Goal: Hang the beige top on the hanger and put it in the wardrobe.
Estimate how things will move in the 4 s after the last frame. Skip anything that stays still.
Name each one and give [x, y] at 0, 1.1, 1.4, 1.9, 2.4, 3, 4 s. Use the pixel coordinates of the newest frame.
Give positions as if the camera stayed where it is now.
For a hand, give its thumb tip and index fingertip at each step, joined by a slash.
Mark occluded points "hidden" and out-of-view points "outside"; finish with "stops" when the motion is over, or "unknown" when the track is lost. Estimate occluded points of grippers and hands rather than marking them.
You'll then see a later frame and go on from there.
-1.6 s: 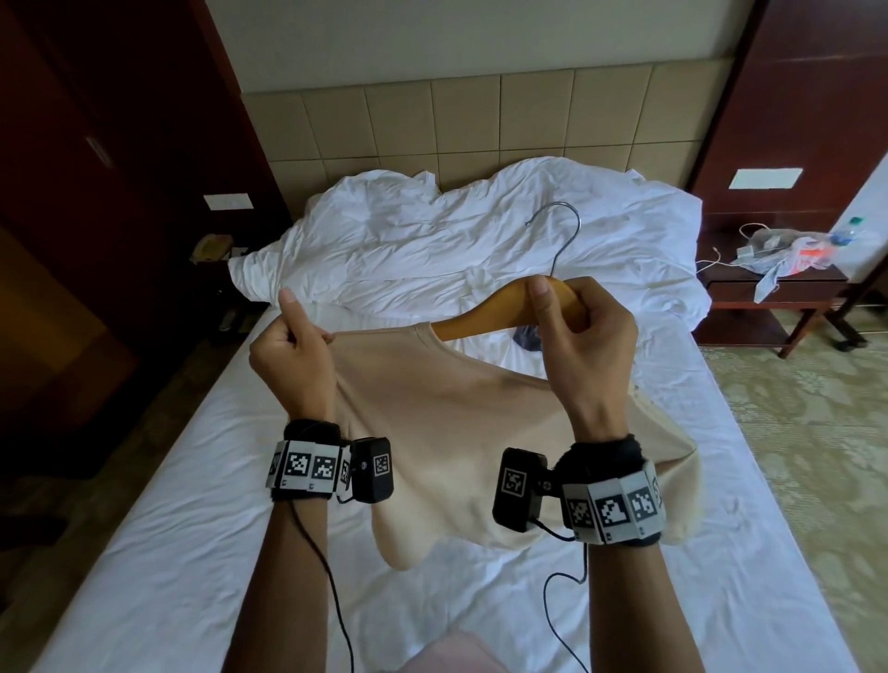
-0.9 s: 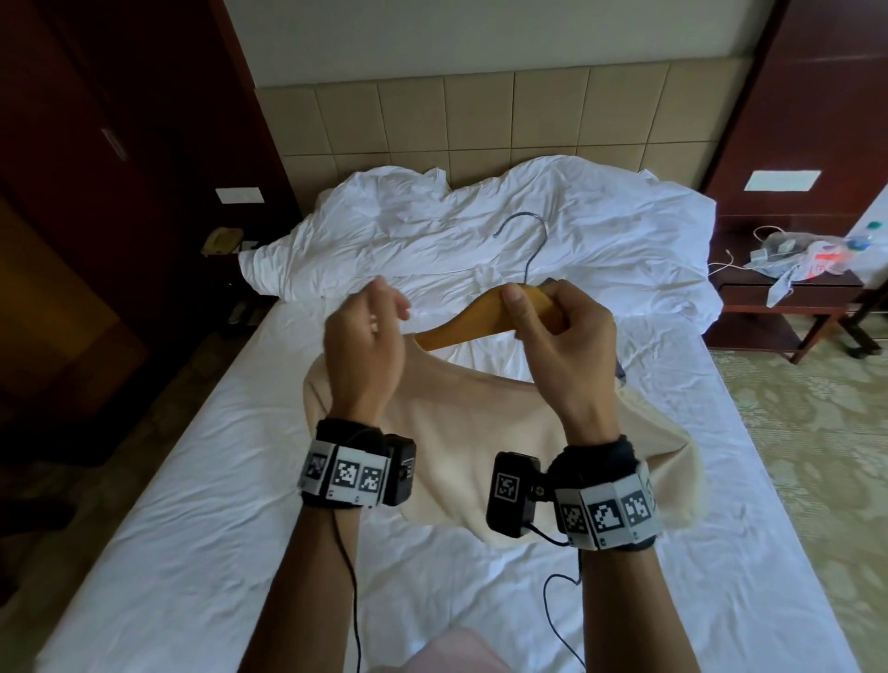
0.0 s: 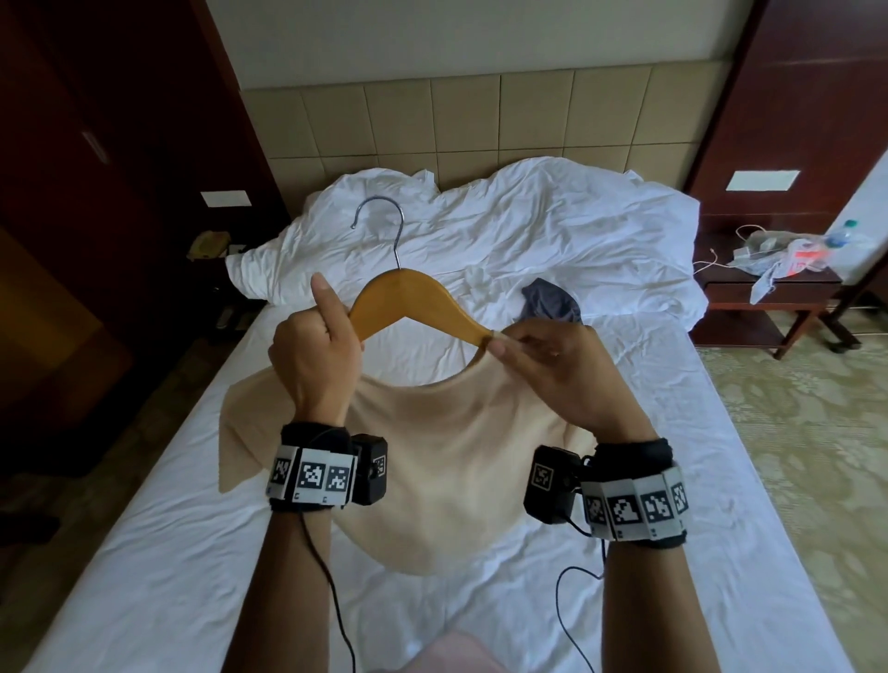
beige top: [437, 458] [467, 446] [471, 452] [487, 506] [277, 645] outside hidden
wooden hanger: [402, 294] [522, 320] [503, 306] [469, 373] [27, 461] outside hidden
left hand: [315, 276]/[347, 349] [330, 317]/[341, 367] [424, 297]/[426, 303] [406, 365]/[395, 349] [112, 474]/[149, 495] outside unknown
right hand: [491, 340]/[499, 354] [536, 292]/[534, 319] [513, 275]/[515, 302] [414, 329]/[406, 357] outside/[62, 375] outside unknown

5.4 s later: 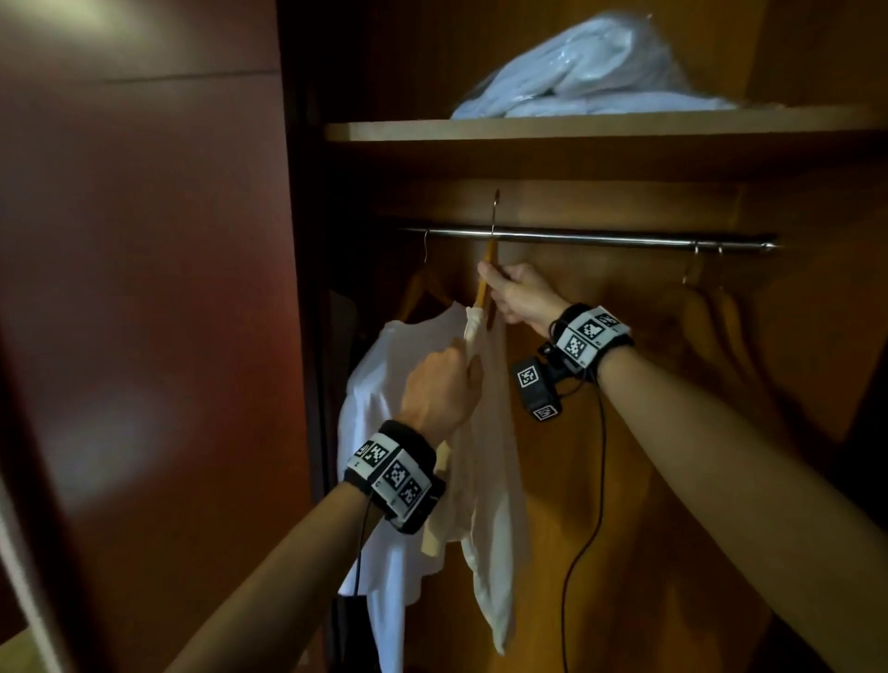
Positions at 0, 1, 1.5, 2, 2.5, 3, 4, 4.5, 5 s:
beige top: [483, 465] [445, 455] [450, 448] [435, 454] [421, 400] [422, 414] stops
wooden hanger: [487, 271] [448, 285] [447, 281] stops
wooden hanger: [698, 319] [698, 319] [698, 319] [698, 319] [698, 319] [678, 309] [688, 299] [695, 280] [665, 361]
left hand: [475, 352]/[467, 354] [419, 358]/[412, 347] [404, 363]/[401, 322] [402, 365]/[403, 320] [496, 359]/[498, 347] [649, 414]/[659, 420] [624, 388]/[633, 391] [652, 339]/[655, 354] [669, 436]/[666, 434]
right hand: [480, 264]/[488, 287] [442, 276]/[451, 299] [433, 295]/[439, 316] [430, 304]/[429, 310] [522, 310]/[520, 303] [686, 386]/[723, 355] [672, 386]/[671, 387] [687, 416]/[693, 396] [677, 395]/[702, 373]

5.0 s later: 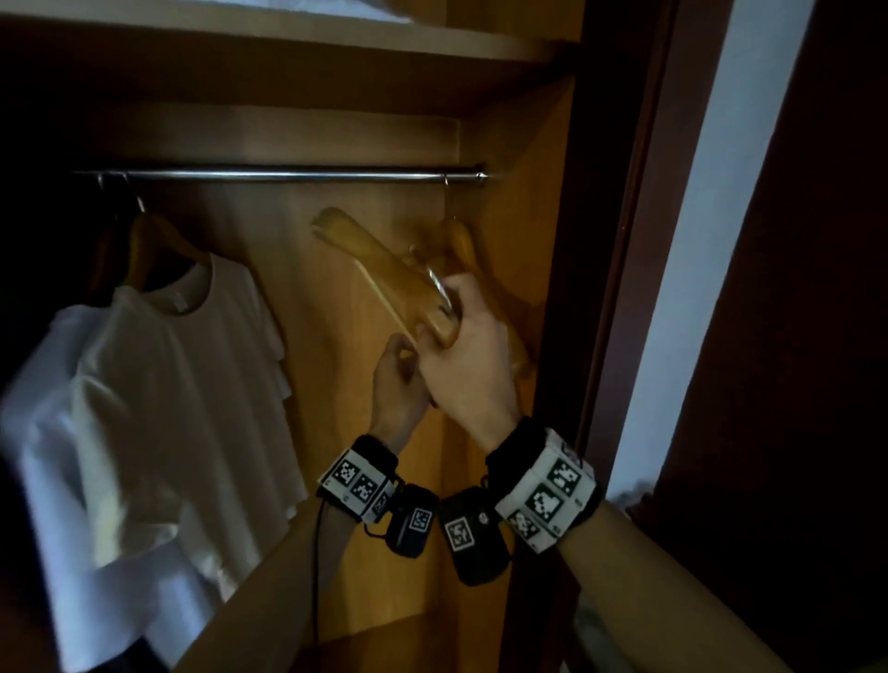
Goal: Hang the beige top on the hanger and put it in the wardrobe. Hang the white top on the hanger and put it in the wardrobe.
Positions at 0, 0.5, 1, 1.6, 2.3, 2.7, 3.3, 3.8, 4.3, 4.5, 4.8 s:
wooden hanger: [416, 291] [470, 380] outside hidden hidden hidden hidden hidden hidden hidden hidden
left hand: [429, 359]/[427, 358] [391, 396]/[385, 351] outside unknown
right hand: [418, 322]/[433, 297] [461, 393]/[466, 403] outside unknown

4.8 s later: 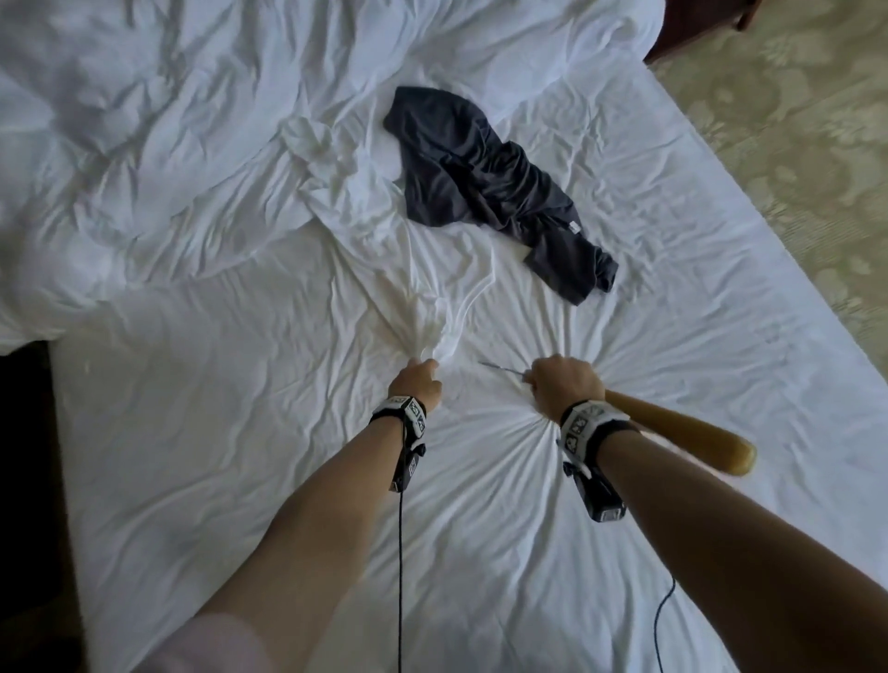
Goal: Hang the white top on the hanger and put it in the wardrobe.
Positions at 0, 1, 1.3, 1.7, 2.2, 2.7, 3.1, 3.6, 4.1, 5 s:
wooden hanger: [590, 393] [574, 369] [585, 405] [594, 507] [642, 627] hidden hidden hidden hidden hidden
white top with small logo: [402, 250] [410, 280] [416, 309] [426, 351] [473, 510] [441, 657] [362, 644] outside outside [435, 670]
left hand: [432, 380]/[434, 365] [415, 433]/[409, 422] [408, 456]/[409, 462] [401, 494]/[408, 497] unknown
right hand: [533, 374]/[539, 375] [532, 368]/[536, 374] [525, 397]/[543, 403] [568, 495]/[561, 467] [582, 665]/[628, 585] unknown

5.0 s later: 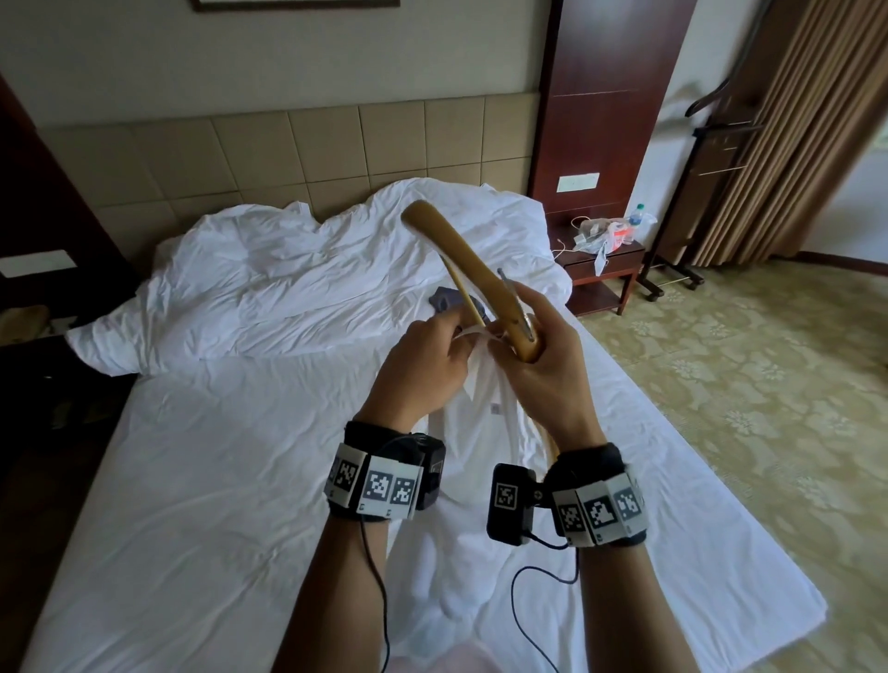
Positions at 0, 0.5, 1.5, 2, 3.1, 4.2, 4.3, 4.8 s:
wooden hanger: [513, 322] [515, 333] [532, 363] [515, 351] [558, 347] [540, 372] [538, 373] [455, 331]
white top with small logo: [472, 437] [458, 406] [354, 434] [420, 418] [473, 397] [473, 445] [471, 446] [435, 459]
left hand: [475, 330]/[481, 336] [441, 322]/[433, 346] [346, 329]/[336, 363] [482, 322]/[464, 363] [427, 291]/[434, 264] [486, 329]/[480, 338] [484, 323]/[472, 352] [366, 270]/[369, 342]
right hand: [494, 342]/[501, 286] [496, 333]/[496, 324] [516, 362]/[512, 366] [511, 345]/[513, 322] [541, 344]/[561, 362] [512, 374]/[530, 368] [505, 372]/[518, 369] [484, 378]/[493, 415]

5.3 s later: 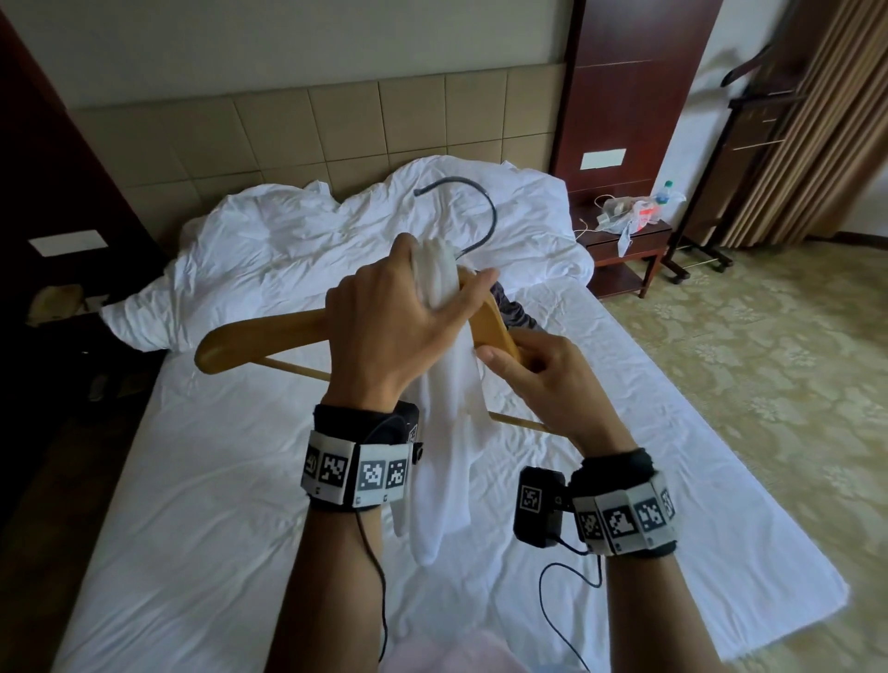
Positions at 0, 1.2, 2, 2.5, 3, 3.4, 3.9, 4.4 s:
wooden hanger: [465, 294] [388, 268] [379, 277] [354, 288] [372, 292] [412, 290] [459, 302] [476, 313]
white top with small logo: [447, 416] [411, 381] [456, 409] [439, 405] [445, 419] [460, 415] [472, 415] [493, 419]
left hand: [494, 269]/[428, 271] [351, 226]/[362, 268] [342, 237]/[357, 272] [319, 252]/[333, 288] [341, 253]/[338, 296] [388, 248]/[377, 289] [463, 269]/[437, 297] [501, 286]/[460, 315]
right hand: [482, 352]/[522, 380] [479, 363]/[472, 374] [540, 352]/[529, 346] [580, 327]/[538, 333] [566, 337]/[563, 345] [555, 334]/[555, 355] [521, 326]/[510, 337] [576, 284]/[510, 295]

